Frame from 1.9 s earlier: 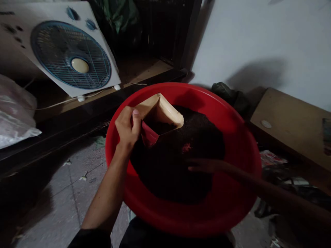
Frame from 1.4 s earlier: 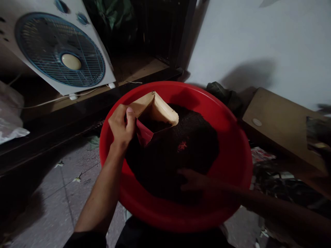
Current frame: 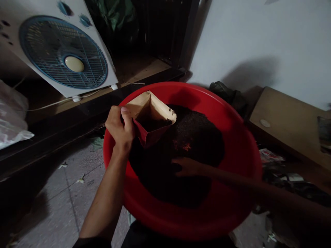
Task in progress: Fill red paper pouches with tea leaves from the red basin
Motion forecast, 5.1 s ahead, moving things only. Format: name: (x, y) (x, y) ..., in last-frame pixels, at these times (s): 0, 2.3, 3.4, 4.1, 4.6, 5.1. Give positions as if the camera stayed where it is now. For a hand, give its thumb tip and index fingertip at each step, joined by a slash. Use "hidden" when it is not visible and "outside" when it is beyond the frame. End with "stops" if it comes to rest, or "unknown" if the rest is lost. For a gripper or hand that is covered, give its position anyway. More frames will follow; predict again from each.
red paper pouch: (151, 121) (163, 127) (159, 128) (161, 128) (158, 130) (145, 125)
left hand: (123, 108)/(130, 115) (144, 116)/(145, 122) unknown
right hand: (173, 176)/(170, 166) (199, 92)/(190, 86) (175, 139)/(169, 133) (177, 139)/(171, 134) (176, 139)/(175, 140) (184, 115)/(182, 108)

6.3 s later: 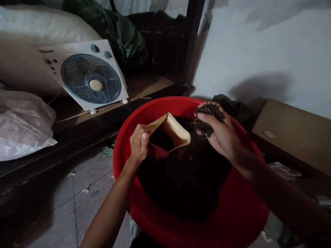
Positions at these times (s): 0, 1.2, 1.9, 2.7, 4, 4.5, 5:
red paper pouch: (165, 138) (156, 133) (160, 136) (155, 134) (154, 136) (154, 128) (139, 128)
left hand: (145, 135)/(153, 134) (130, 127)/(138, 129) (142, 132)/(147, 131) (133, 128)/(139, 130) (138, 130)/(143, 128) (166, 149)/(161, 142) (142, 140)/(143, 144)
right hand: (197, 115)/(201, 110) (184, 187)/(184, 176) (175, 109)/(178, 101) (166, 181)/(168, 161) (155, 100)/(156, 100) (156, 110)/(151, 108) (158, 115)/(154, 116)

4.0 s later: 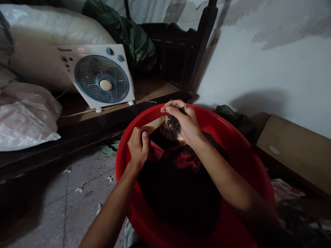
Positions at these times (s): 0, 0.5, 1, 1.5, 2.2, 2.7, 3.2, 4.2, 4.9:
red paper pouch: (160, 140) (162, 133) (148, 131) (152, 129) (160, 132) stops
left hand: (145, 133)/(149, 131) (172, 155)/(168, 147) (149, 143)/(150, 147) (151, 139)/(151, 140) (160, 150)/(162, 151) (162, 144)/(162, 147) (162, 149)/(161, 150) (162, 146)/(164, 148) (162, 144)/(163, 146)
right hand: (167, 105)/(167, 105) (165, 115)/(160, 113) (169, 120)/(165, 121) (167, 156)/(171, 145) (190, 151)/(190, 148) (175, 100)/(172, 101) (199, 217)/(188, 184) (173, 92)/(177, 94) (183, 101)/(179, 98)

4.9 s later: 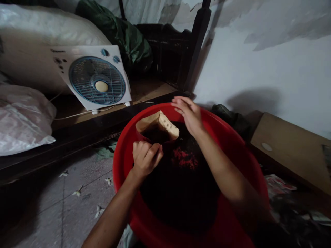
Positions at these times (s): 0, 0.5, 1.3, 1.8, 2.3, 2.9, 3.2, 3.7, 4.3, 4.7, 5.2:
red paper pouch: (157, 132) (155, 130) (156, 130) (158, 132) (155, 130) (158, 131) (165, 137) (154, 131) (152, 128) (149, 127) (153, 129)
left hand: (159, 144)/(160, 146) (156, 142)/(157, 143) (156, 143)/(158, 145) (161, 148)/(163, 149) (156, 143)/(157, 145) (161, 147)/(162, 149) (169, 153)/(170, 154) (150, 147)/(155, 145) (150, 142)/(154, 142) (148, 140)/(145, 137) (156, 144)/(158, 144)
right hand: (179, 101)/(175, 99) (193, 153)/(196, 145) (189, 178)/(186, 174) (168, 111)/(168, 106) (165, 167)/(166, 157) (181, 177)/(182, 172) (196, 102)/(194, 109) (177, 104)/(172, 105) (183, 210)/(180, 188) (183, 140)/(183, 138) (154, 100)/(157, 99)

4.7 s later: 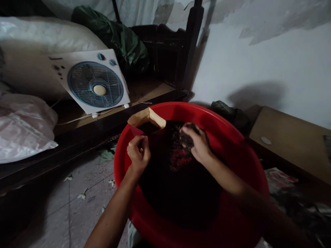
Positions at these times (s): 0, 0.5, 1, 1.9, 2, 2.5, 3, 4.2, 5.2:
red paper pouch: (147, 127) (152, 129) (150, 131) (171, 144) (174, 146) (174, 146) (149, 134) (172, 135) (175, 145)
left hand: (148, 139)/(145, 137) (156, 143)/(157, 142) (156, 145)/(158, 143) (149, 134)/(149, 131) (157, 136)/(154, 133) (153, 135)/(149, 139) (135, 131)/(133, 137) (153, 139)/(153, 143) (162, 140)/(158, 142)
right hand: (181, 138)/(182, 136) (151, 100)/(154, 99) (150, 118)/(151, 113) (191, 143)/(196, 138) (192, 140)/(194, 137) (206, 137)/(202, 138) unknown

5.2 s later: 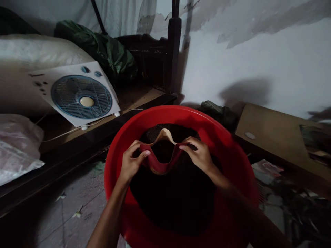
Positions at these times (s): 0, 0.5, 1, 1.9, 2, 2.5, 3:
red paper pouch: (163, 152) (162, 154) (163, 156) (165, 161) (166, 158) (165, 161) (168, 163)
left hand: (149, 149)/(147, 150) (148, 149)/(146, 149) (149, 147)/(148, 148) (146, 152)/(153, 153) (149, 152)/(156, 152) (153, 152)/(158, 152) (158, 152)/(163, 152)
right hand: (179, 144)/(181, 146) (179, 147)/(180, 147) (178, 156)/(181, 156) (175, 154)/(180, 156) (174, 156)/(178, 155) (167, 153)/(173, 155) (168, 150)/(169, 157)

